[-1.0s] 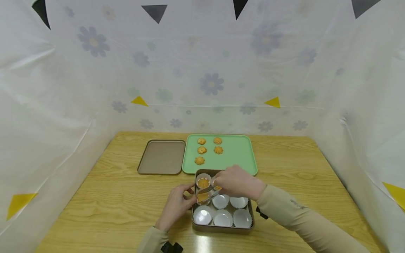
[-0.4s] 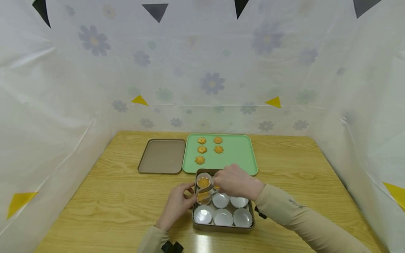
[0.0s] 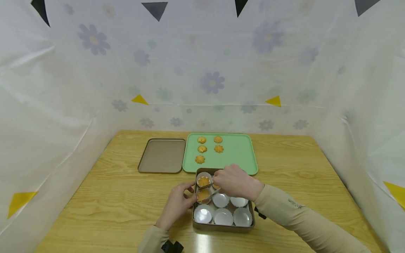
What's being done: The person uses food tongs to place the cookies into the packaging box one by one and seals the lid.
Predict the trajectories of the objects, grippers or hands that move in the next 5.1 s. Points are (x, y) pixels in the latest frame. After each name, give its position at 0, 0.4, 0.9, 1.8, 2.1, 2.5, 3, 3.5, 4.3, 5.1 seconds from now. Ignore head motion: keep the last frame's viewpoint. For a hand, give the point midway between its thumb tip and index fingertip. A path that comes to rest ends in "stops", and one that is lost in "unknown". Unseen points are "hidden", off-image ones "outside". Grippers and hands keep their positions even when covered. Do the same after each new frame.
metal food tongs: (212, 190) (213, 189) (214, 187) (215, 186) (216, 187) (220, 191) (217, 189) (217, 191) (237, 168) (242, 158)
right hand: (223, 190) (223, 190) (223, 189) (227, 186) (227, 187) (229, 191) (229, 188) (228, 190) (244, 173) (248, 162)

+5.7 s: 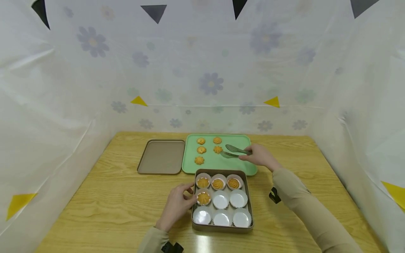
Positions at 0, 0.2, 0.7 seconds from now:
right hand: (245, 159) (244, 157) (236, 151)

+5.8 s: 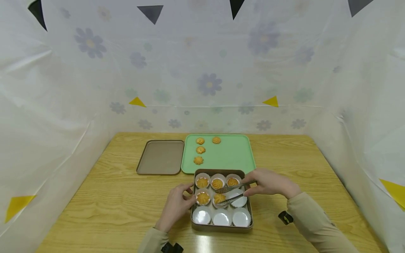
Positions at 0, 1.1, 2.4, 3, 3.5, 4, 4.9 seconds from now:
metal food tongs: (235, 192) (237, 191) (242, 168) (240, 159) (235, 151) (231, 146) (224, 141)
right hand: (245, 194) (244, 191) (249, 173) (246, 163) (241, 157) (238, 154) (232, 144)

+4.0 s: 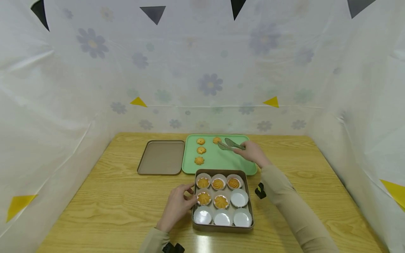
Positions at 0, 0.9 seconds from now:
metal food tongs: (232, 146) (225, 141)
right hand: (239, 154) (233, 145)

